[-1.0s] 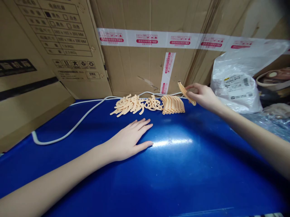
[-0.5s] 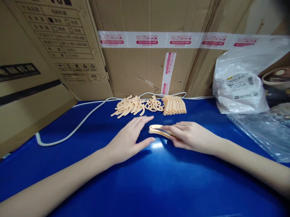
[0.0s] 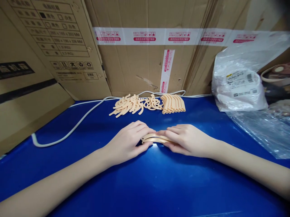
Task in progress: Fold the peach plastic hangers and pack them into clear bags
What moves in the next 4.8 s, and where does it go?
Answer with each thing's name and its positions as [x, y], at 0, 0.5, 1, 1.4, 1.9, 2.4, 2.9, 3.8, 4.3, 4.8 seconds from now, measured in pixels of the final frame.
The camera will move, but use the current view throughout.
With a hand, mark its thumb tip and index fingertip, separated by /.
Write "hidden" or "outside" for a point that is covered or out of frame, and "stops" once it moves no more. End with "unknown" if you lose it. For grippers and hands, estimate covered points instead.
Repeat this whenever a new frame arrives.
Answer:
long peach hanger arm: [162, 140] [162, 143] [161, 147] [163, 149] [163, 149] [164, 148] [165, 149] [164, 148] [164, 147] [165, 152]
long peach hanger arm: [162, 137] [162, 138] [160, 143] [161, 143] [162, 141] [164, 142] [164, 142] [165, 142] [164, 143] [165, 148]
left hand: [152, 142]/[157, 134] [151, 146]/[155, 140] [154, 152]/[151, 145] [153, 147]/[149, 145] [152, 148]/[154, 143] [155, 149]/[153, 144] [155, 148]/[154, 144] [155, 147]/[154, 144] [155, 146]/[154, 143] [154, 152]/[154, 148]
right hand: [165, 145]/[158, 137] [166, 147]/[164, 140] [165, 152]/[162, 144] [163, 112]/[163, 113] [156, 109]/[158, 109] [159, 108]/[160, 109] [157, 109]/[160, 110] [157, 109]/[159, 110] [156, 110]/[158, 111] [160, 127]/[161, 128]

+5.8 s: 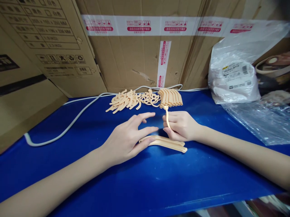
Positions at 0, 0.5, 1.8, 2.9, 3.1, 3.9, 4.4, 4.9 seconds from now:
peach hanger hook: [167, 119] [165, 123] [161, 114] [166, 118] stops
left hand: [152, 138]/[156, 131] [153, 138]/[161, 128] [152, 142]/[162, 128] [155, 143]/[156, 137] [147, 127]/[145, 120] [122, 107]/[121, 105] [121, 107]/[119, 104] [118, 105]/[119, 103]
right hand: [164, 128]/[169, 133] [165, 135]/[167, 138] [165, 109]/[161, 110] [168, 114]/[162, 115] stops

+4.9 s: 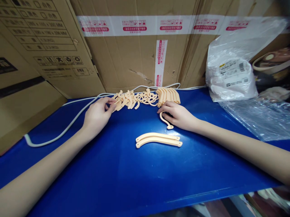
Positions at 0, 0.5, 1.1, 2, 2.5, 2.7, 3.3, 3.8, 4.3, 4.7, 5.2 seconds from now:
small notched peach hanger extension: [113, 102] [106, 95] [146, 123] stops
left hand: [115, 105]/[116, 103] [108, 96]/[106, 97] [138, 127]/[138, 131] [138, 129]/[142, 130] [137, 126]/[138, 129] [134, 125]/[134, 129] [114, 104]/[109, 107] [111, 108]/[111, 108] [132, 119]/[130, 118] [128, 119]/[119, 122] [126, 117]/[122, 120]
right hand: [163, 114]/[158, 114] [163, 114]/[158, 114] [169, 112]/[158, 113] [164, 113]/[158, 114] stops

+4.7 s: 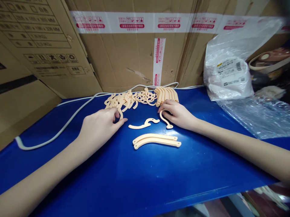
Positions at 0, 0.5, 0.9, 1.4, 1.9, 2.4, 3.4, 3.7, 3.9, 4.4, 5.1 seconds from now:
small notched peach hanger extension: [120, 110] [126, 108] [147, 126] [146, 125] [146, 125] [145, 125] [145, 121] stops
left hand: [125, 119]/[116, 122] [124, 117]/[119, 120] [138, 126]/[132, 130] [137, 128]/[133, 130] [138, 130]/[144, 128] [137, 130]/[142, 130] [138, 130]/[145, 124] [138, 130]/[145, 123] [138, 130]/[146, 124] [140, 129]/[144, 124] [154, 139]/[150, 141]
right hand: [164, 112]/[159, 114] [163, 112]/[159, 114] [164, 112]/[159, 114] [170, 112]/[160, 113] [156, 123]/[154, 121] [156, 125]/[153, 126] [156, 118]/[154, 118] [156, 118]/[155, 119] [157, 118]/[155, 119] [164, 112]/[160, 111] [167, 120]/[175, 120]

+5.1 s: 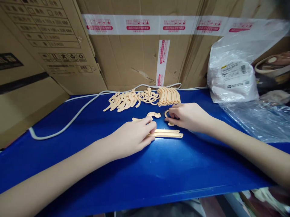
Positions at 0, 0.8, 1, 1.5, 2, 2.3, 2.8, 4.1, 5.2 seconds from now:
long peach hanger arm: [161, 135] [164, 140] [164, 140] [167, 125] [138, 112] [135, 129] [137, 131] [140, 126] [138, 126]
peach hanger hook: [166, 115] [171, 110] [168, 104] [166, 108] [162, 110] [163, 109] [163, 112] [164, 110] [162, 113]
left hand: [153, 136]/[150, 137] [155, 140]/[150, 141] [155, 140]/[151, 140] [154, 121]/[150, 122] [142, 112]/[140, 124] [155, 138]/[145, 134] [153, 136]/[145, 138] [153, 131]/[157, 124] [151, 132]/[156, 128]
right hand: [167, 119]/[174, 120] [178, 114]/[179, 114] [174, 110]/[173, 109] [164, 115]/[166, 118] [161, 117]/[162, 116] [161, 115]/[162, 116] [159, 122]/[161, 118] [161, 118]/[161, 112] [159, 121]/[157, 112]

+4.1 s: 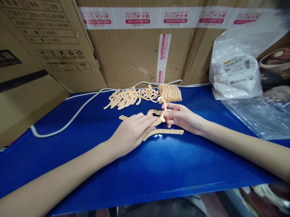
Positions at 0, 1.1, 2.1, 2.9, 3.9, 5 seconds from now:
left hand: [154, 127]/[159, 120] [152, 129]/[157, 125] [152, 130]/[156, 127] [152, 127]/[159, 119] [150, 128]/[156, 124] [150, 129]/[158, 123]
right hand: [163, 114]/[162, 109] [160, 117]/[158, 108] [160, 118]/[158, 104] [162, 117]/[155, 100] stops

